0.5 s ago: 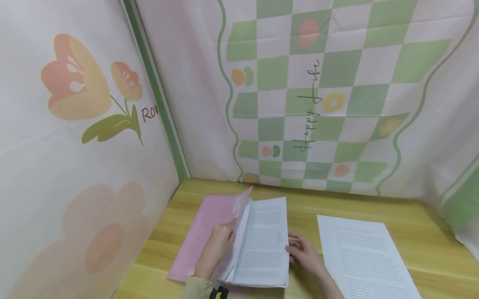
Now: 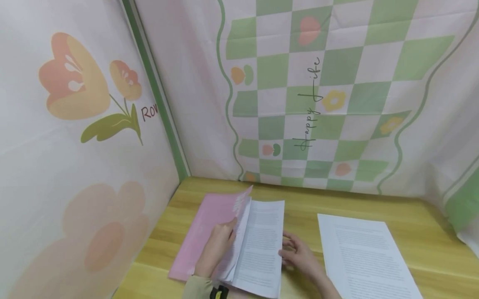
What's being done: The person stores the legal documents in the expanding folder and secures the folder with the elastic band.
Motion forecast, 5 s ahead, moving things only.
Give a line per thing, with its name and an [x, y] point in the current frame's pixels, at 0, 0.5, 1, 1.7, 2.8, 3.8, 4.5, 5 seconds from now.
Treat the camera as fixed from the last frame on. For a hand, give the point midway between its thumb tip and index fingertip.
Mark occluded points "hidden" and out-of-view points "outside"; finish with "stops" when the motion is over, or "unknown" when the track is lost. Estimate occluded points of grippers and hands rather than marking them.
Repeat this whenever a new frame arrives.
stack of printed documents: [259, 245] [257, 244] [252, 242] [250, 243] [246, 243] [239, 241] stops
right hand: [290, 242] [288, 241] [276, 237] [272, 243] [263, 243] [254, 243] [253, 243] [266, 246]

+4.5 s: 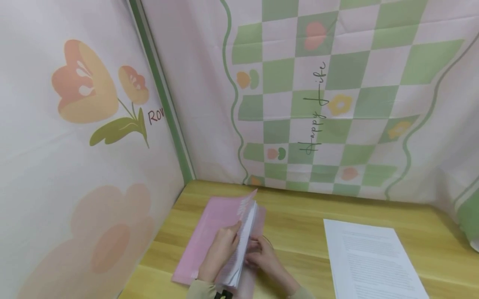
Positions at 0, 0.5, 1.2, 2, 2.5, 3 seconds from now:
right hand: [258, 248] [270, 251] [299, 254] [342, 260] [368, 262] [398, 267]

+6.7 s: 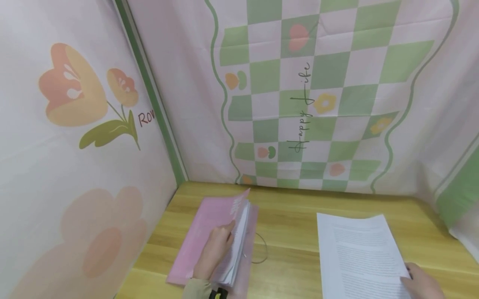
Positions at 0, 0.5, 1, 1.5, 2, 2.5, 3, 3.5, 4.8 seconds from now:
stack of printed documents: hidden hidden [350, 254] [335, 248] [317, 246] [297, 242] [285, 242] [279, 242] [276, 238]
left hand: [242, 228] [240, 225] [239, 224] [240, 225] [238, 221] stops

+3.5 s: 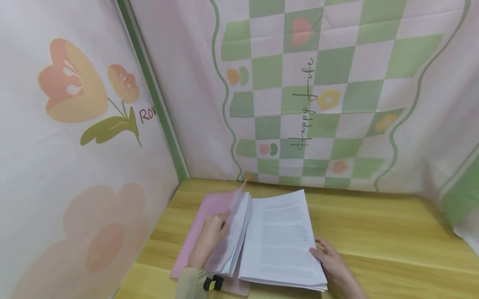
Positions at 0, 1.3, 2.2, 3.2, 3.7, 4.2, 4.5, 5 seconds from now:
stack of printed documents: [280, 239] [277, 235] [269, 239] stops
right hand: [319, 244] [316, 239] [306, 242] [305, 243] [305, 242] [302, 245] stops

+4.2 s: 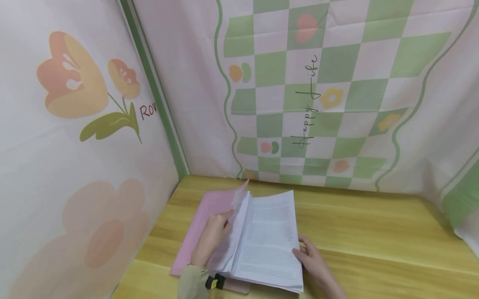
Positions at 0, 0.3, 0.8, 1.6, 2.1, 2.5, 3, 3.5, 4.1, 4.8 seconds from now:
stack of printed documents: [268, 239] [267, 238] [267, 239] [263, 246] [260, 243] [256, 242] [254, 241] [253, 241] [249, 239] [248, 238]
right hand: [303, 244] [301, 243] [302, 243] [297, 244] [291, 242] [284, 240] [278, 240] [274, 240] [267, 239] [266, 238]

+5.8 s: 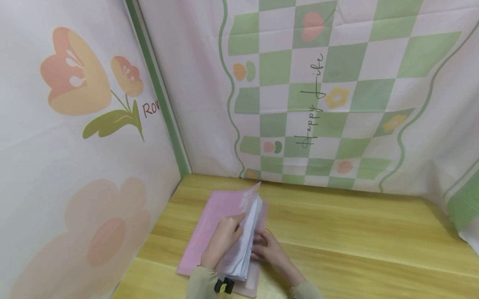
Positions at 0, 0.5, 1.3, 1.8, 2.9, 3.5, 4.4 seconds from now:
pink expanding folder: [219, 236] [221, 236] [227, 237] [226, 239] [232, 240] [246, 244] [248, 244]
left hand: [253, 221] [256, 229] [265, 247] [265, 250] [258, 248] [272, 251] [261, 251]
right hand: [262, 239] [261, 241] [276, 244] [287, 241] [282, 243] stops

